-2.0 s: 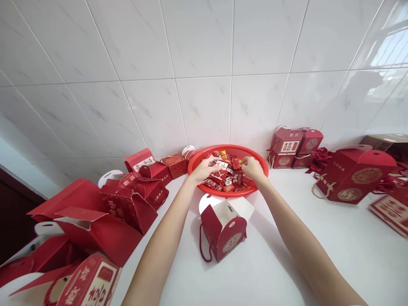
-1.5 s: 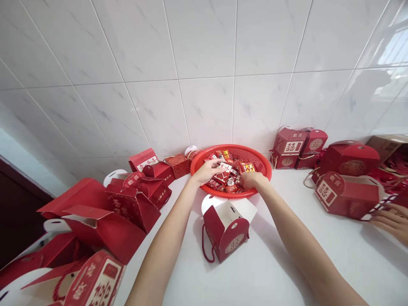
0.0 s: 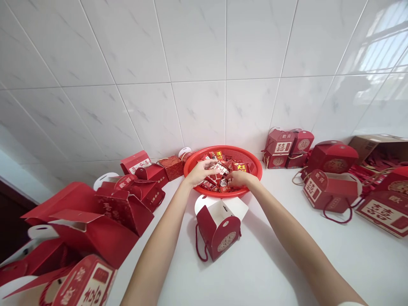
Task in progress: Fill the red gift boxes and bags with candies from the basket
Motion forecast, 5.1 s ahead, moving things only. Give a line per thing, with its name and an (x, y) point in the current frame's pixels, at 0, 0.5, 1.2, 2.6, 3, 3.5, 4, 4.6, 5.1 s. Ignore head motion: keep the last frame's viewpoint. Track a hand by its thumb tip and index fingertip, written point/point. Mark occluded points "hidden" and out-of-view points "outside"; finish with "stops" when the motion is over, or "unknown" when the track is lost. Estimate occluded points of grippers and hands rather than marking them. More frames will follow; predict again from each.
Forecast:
handful of red and white wrapped candies: (217, 169) (217, 168) (217, 170) (213, 153) (216, 151) (217, 158) (217, 158) (217, 163) (217, 166)
left hand: (221, 173)/(220, 163) (220, 169)/(217, 160) (220, 170)/(217, 161) (203, 151)/(214, 156) (211, 157)/(219, 161) (215, 164)/(221, 168) (212, 164)/(220, 169) (214, 167)/(217, 179) (214, 168)/(222, 173)
right hand: (230, 185)/(226, 184) (231, 175)/(226, 175) (229, 183)/(222, 184) (223, 155)/(233, 160) (226, 157)/(226, 148) (229, 152)/(226, 160) (228, 151)/(224, 162) (221, 159)/(222, 167) (221, 158)/(224, 171)

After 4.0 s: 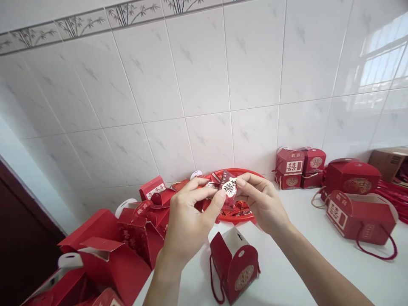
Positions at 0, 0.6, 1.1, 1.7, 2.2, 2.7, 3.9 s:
handful of red and white wrapped candies: (228, 185) (227, 189) (228, 193) (234, 189) (226, 194) (232, 187) (240, 185)
left hand: (224, 191)/(231, 195) (225, 194)/(229, 205) (225, 195)/(233, 200) (220, 195)/(227, 181) (225, 198)/(224, 170) (222, 188)/(218, 166) (231, 186)/(234, 177)
right hand: (237, 179)/(234, 188) (231, 186)/(232, 193) (231, 186)/(235, 197) (240, 177)/(241, 187) (231, 188)/(231, 195) (239, 179)/(239, 185) (248, 174)/(246, 178)

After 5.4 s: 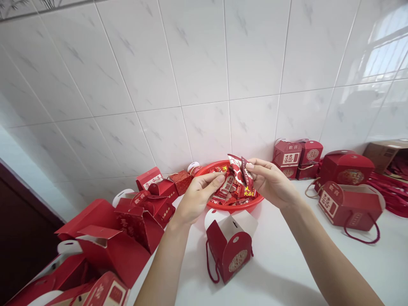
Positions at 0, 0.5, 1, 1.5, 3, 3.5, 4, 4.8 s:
handful of red and white wrapped candies: (237, 174) (237, 173) (238, 172) (237, 171) (236, 177) (231, 209) (223, 194) hidden
left hand: (227, 175)/(234, 176) (228, 175)/(233, 171) (229, 176)/(235, 171) (228, 176)/(234, 172) (228, 174)/(233, 187) (215, 165)/(214, 179) (230, 179)/(222, 200) (221, 201)/(222, 202)
right hand: (245, 165)/(245, 170) (245, 165)/(245, 169) (246, 163)/(247, 168) (243, 164)/(244, 168) (244, 169)/(244, 173) (230, 209)/(234, 216) (228, 188)/(226, 185) (230, 200)/(233, 205)

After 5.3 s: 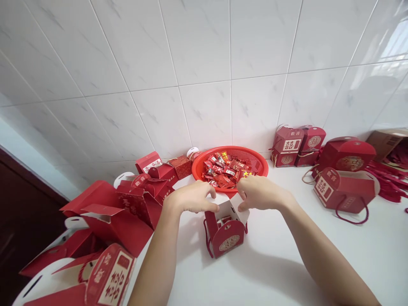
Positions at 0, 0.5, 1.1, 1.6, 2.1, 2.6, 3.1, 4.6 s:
red gift box with rope handle: (225, 228) (232, 240) (238, 257) (238, 250) (237, 249) (274, 217) (303, 169) (297, 166)
left hand: (218, 211)/(216, 203) (225, 222)/(228, 213) (228, 217)/(230, 202) (231, 222)/(228, 207) (233, 229)/(235, 227) (238, 237)/(240, 223) (240, 242)/(241, 228) (234, 249)/(244, 244)
right hand: (241, 210)/(246, 203) (236, 224)/(237, 219) (237, 227)/(231, 231) (241, 235)/(236, 213) (227, 263)/(231, 213) (272, 210)/(273, 200) (288, 180)/(296, 167) (154, 201)/(141, 200)

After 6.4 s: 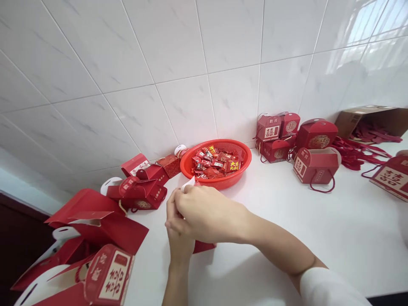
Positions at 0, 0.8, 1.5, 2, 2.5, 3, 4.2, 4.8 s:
red floral paper gift bag: (200, 233) (212, 209) (213, 213) stops
small bunch of wrapped candies: hidden hidden hidden hidden hidden (214, 172) (201, 152) (207, 165)
left hand: (186, 202)/(181, 190) (202, 180)/(204, 180) (192, 175)/(198, 176) (209, 180)/(212, 182) unknown
right hand: (170, 223)/(183, 224) (214, 169)/(214, 169) (222, 183)/(217, 181) (217, 171)/(213, 169) (223, 157)/(217, 153) (224, 157)/(218, 152) (217, 160)/(213, 157) (222, 154)/(219, 152)

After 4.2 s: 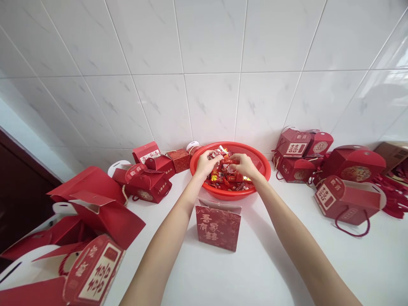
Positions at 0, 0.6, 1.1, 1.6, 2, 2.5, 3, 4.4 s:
small bunch of wrapped candies: (217, 154) (219, 169) (220, 174) stops
left hand: (223, 156)/(218, 153) (216, 176)/(219, 174) (217, 181)/(216, 179) unknown
right hand: (231, 167)/(227, 162) (238, 161)/(234, 158) (232, 182)/(226, 183) (232, 189)/(224, 182) (231, 183)/(230, 182) (231, 182)/(223, 177) unknown

